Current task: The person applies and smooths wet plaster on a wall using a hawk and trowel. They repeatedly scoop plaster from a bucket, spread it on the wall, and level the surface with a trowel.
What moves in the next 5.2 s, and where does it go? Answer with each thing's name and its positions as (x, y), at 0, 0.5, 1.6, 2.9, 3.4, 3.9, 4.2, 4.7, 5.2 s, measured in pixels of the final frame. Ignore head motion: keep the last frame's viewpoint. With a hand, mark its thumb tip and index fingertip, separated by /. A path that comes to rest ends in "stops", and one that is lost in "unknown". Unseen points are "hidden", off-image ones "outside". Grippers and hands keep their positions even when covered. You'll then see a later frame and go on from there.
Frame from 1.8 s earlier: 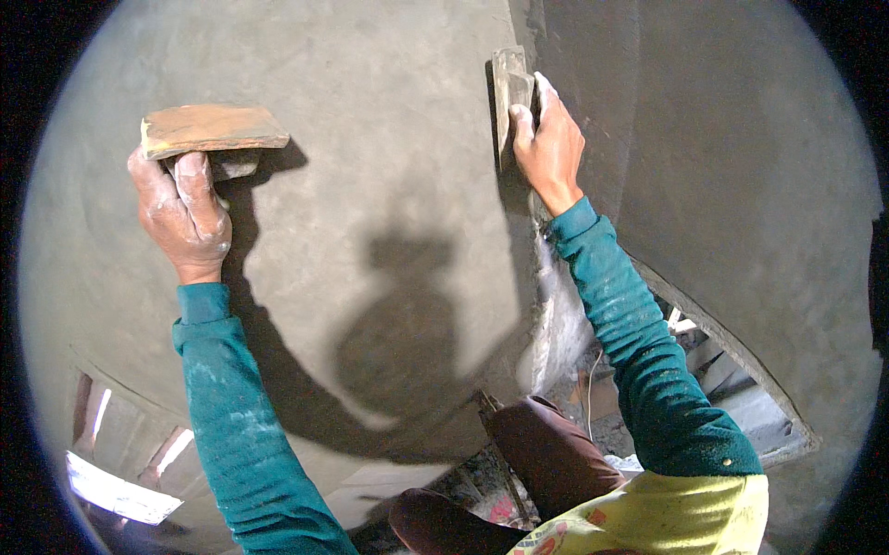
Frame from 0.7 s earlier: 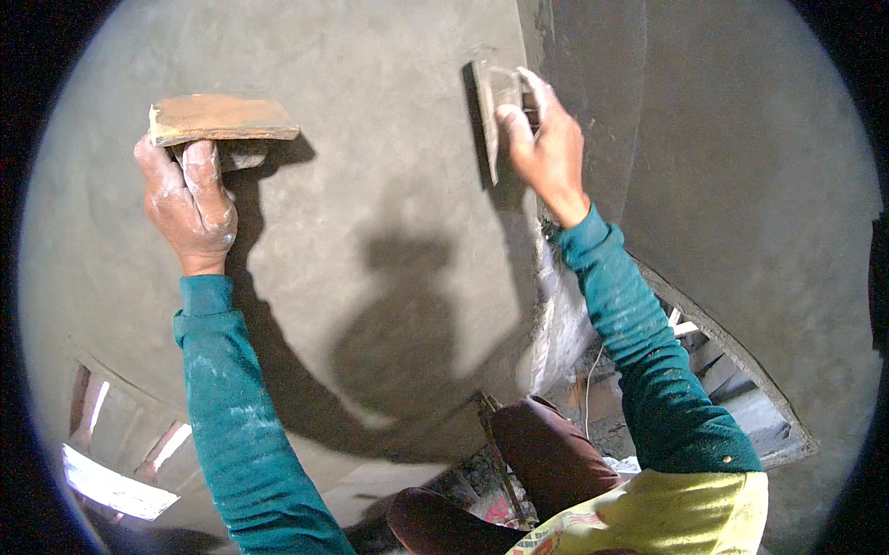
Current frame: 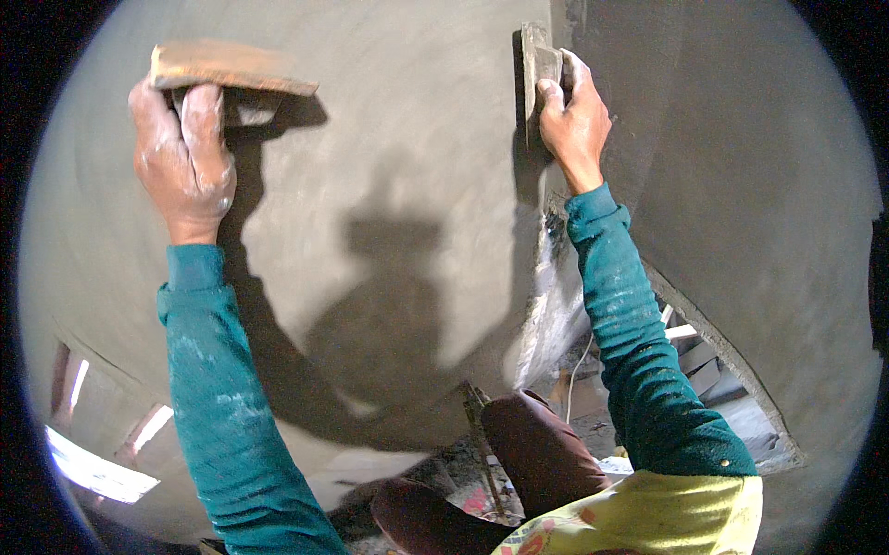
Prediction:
small wooden float: (231, 74) (256, 110) (236, 65) (323, 54) (331, 54) (334, 56) (337, 55) (360, 64) (380, 68)
rectangular plastering trowel: (538, 80) (561, 125) (516, 243) (512, 128) (507, 123) (516, 138) (511, 112) (512, 100) (509, 88)
left hand: (204, 86)/(189, 68) (200, 74)/(186, 50) (203, 79)/(192, 66) (300, 57)/(280, 43) (310, 56)/(284, 45) (314, 56)/(288, 41) (318, 57)/(295, 41) (346, 67)/(315, 51) (363, 71)/(329, 53)
right hand: (547, 84)/(568, 54) (564, 126)/(579, 96) (520, 237)/(530, 210) (516, 158)/(537, 131) (511, 154)/(528, 128) (522, 166)/(538, 145) (516, 138)/(535, 115) (526, 118)/(542, 96) (526, 102)/(538, 76)

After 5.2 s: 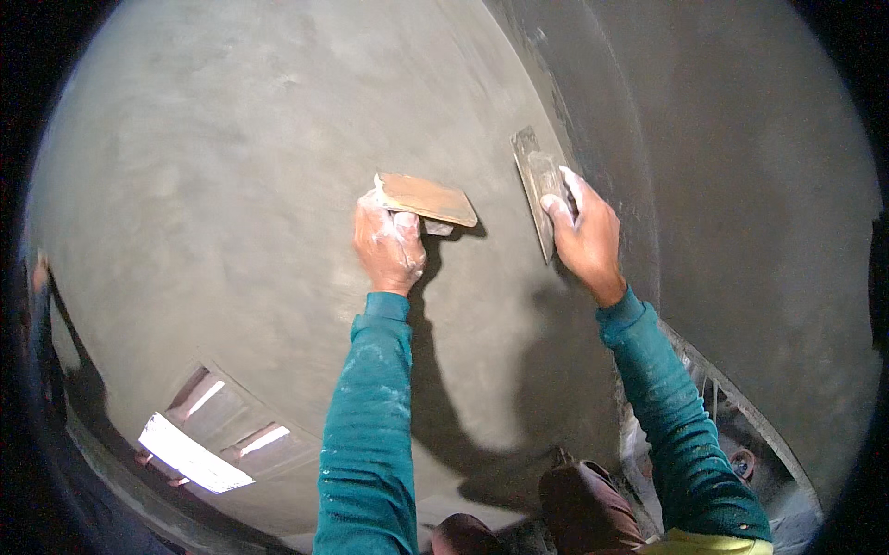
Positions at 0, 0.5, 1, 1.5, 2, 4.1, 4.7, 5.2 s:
small wooden float: (428, 201) (438, 279) (428, 407) (402, 418) (384, 416) (364, 264) (375, 262) (382, 256)
rectangular plastering trowel: (540, 190) (556, 284) (493, 343) (445, 424) (484, 415) outside outside outside
left hand: (412, 209)/(391, 192) (427, 284)/(407, 268) (438, 417)/(411, 407) (416, 427)/(389, 421) (391, 430)/(366, 417) (374, 270)/(343, 254) (379, 268)/(346, 252) (382, 262)/(351, 246)
right hand: (555, 200)/(565, 171) (573, 294)/(565, 269) (495, 352)/(500, 327) (452, 434)/(458, 404) (496, 413)/(479, 390) outside outside outside

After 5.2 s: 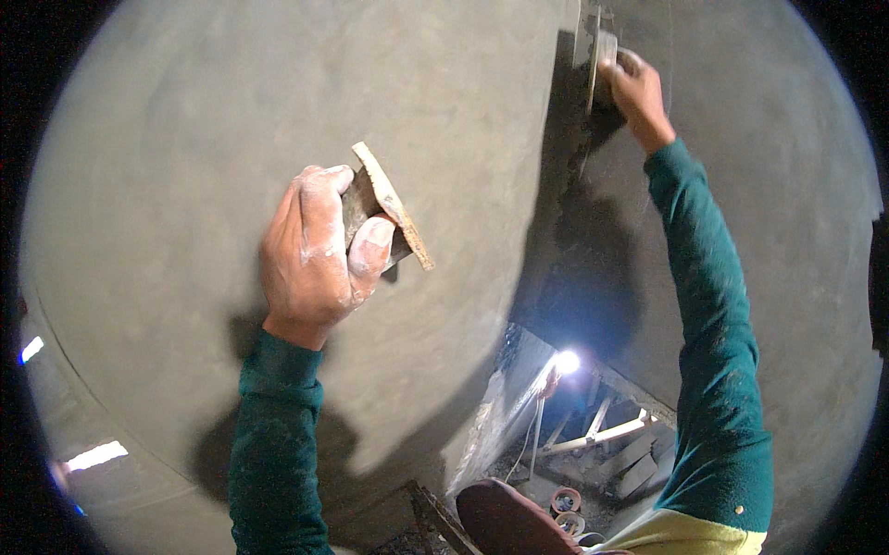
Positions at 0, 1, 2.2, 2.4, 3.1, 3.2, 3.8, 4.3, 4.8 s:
small wooden float: (388, 207) (396, 204) (391, 209) (396, 208) (394, 211) (378, 217) (385, 212) (399, 216) (353, 219)
rectangular plastering trowel: (599, 60) (580, 19) (590, 15) (588, 11) (616, 20) (593, 16) (568, 95) (581, 41) (528, 292)
left hand: (380, 216)/(343, 175) (389, 216)/(351, 171) (383, 221)/(346, 178) (390, 219)/(352, 176) (394, 222)/(351, 179) (377, 229)/(332, 186) (381, 221)/(344, 183) (395, 223)/(356, 188) (347, 218)/(314, 189)
right hand: (602, 63)/(607, 52) outside (598, 3)/(599, 3) outside (621, 2)/outside (596, 2)/(593, 2) (575, 83)/(583, 81) (589, 28)/(595, 28) (544, 293)/(533, 273)

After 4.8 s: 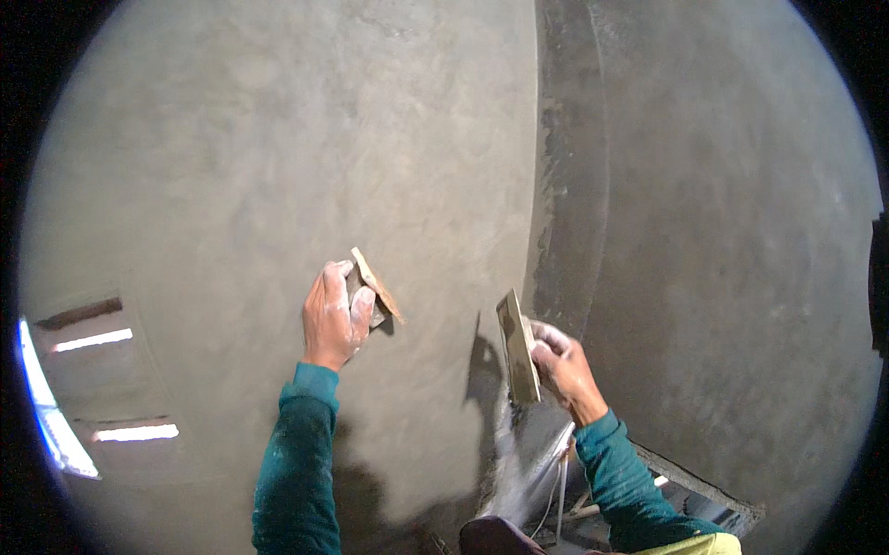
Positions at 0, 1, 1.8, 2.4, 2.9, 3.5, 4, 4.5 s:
small wooden float: (376, 289) (367, 507) (324, 527) (328, 531) (298, 516) (308, 521) (306, 526) (305, 529)
rectangular plastering trowel: (518, 347) (434, 490) outside (411, 521) (391, 532) (232, 341) (206, 308) (223, 309)
left hand: (372, 288)/(352, 268) (372, 516)/(343, 503) (336, 548)/(308, 540) (338, 552)/(302, 529) (299, 528)/(275, 521) (307, 532)/(290, 525) (305, 535)/(289, 527) (301, 537)/(288, 530)
right hand: (529, 347)/(525, 332) (447, 482)/(425, 477) outside/(403, 552) (423, 516)/(395, 504) (404, 530)/(372, 516) (258, 324)/(222, 315) (231, 303)/(203, 299) (248, 294)/(218, 282)

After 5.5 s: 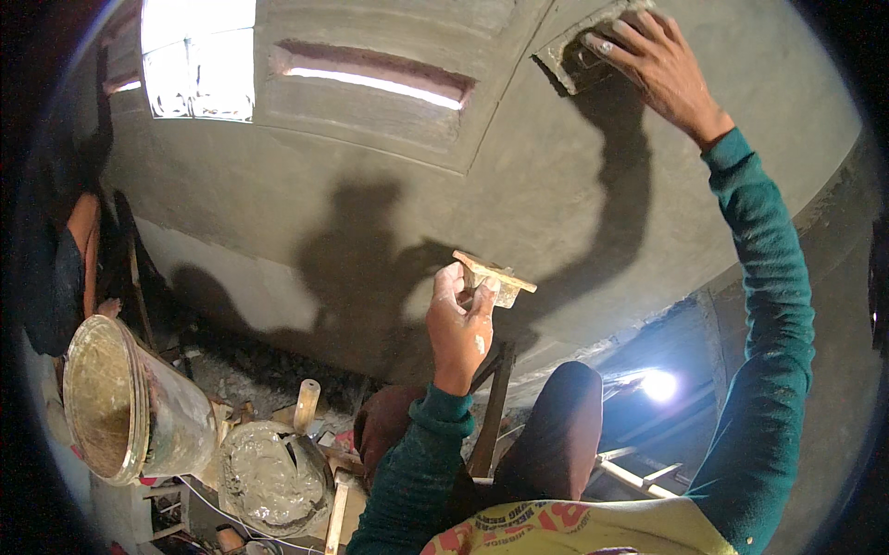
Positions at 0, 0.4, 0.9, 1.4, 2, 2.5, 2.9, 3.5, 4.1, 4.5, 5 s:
rectangular plastering trowel: (588, 47) (580, 61) (595, 5) (539, 149) outside (626, 1) (591, 20) outside outside (602, 27) (589, 11)
right hand: (620, 59)/(585, 33) (619, 62)/(581, 46) (639, 22)/outside (573, 152)/(548, 130) outside (668, 26)/outside (633, 36)/(614, 4) outside (671, 3)/outside (641, 38)/(618, 13) (625, 32)/(610, 5)

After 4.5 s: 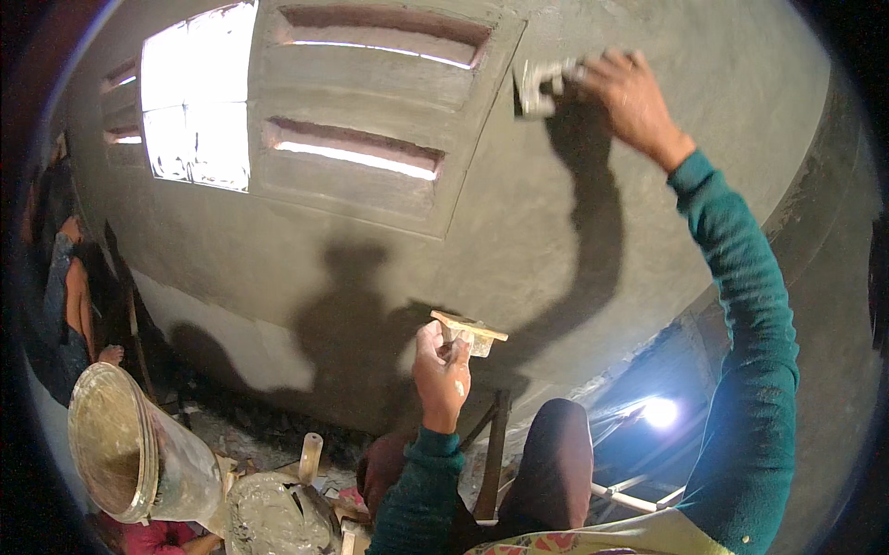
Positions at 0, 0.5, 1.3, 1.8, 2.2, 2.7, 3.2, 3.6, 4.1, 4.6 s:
small wooden float: (469, 330) (474, 330) (472, 329) (470, 329) (459, 328) (436, 326) (458, 367) (463, 365) (463, 375) (371, 390)
rectangular plastering trowel: (558, 85) (545, 71) (490, 222) (480, 243) (513, 277) (504, 368) (518, 368) (515, 371) (493, 382) (436, 341)
left hand: (464, 336)/(445, 325) (469, 338)/(450, 323) (468, 335)/(447, 324) (468, 336)/(448, 326) (455, 333)/(434, 323) (429, 333)/(411, 323) (461, 384)/(441, 361) (462, 384)/(444, 358) (461, 394)/(454, 365) (376, 407)/(351, 393)
right hand: (595, 89)/(572, 68) (579, 86)/(564, 61) (514, 245)/(498, 220) (496, 263)/(484, 243) (522, 297)/(515, 273) (510, 373)/(505, 356) (535, 365)/(513, 354) (532, 361)/(508, 352) (507, 384)/(487, 369) (451, 337)/(432, 327)

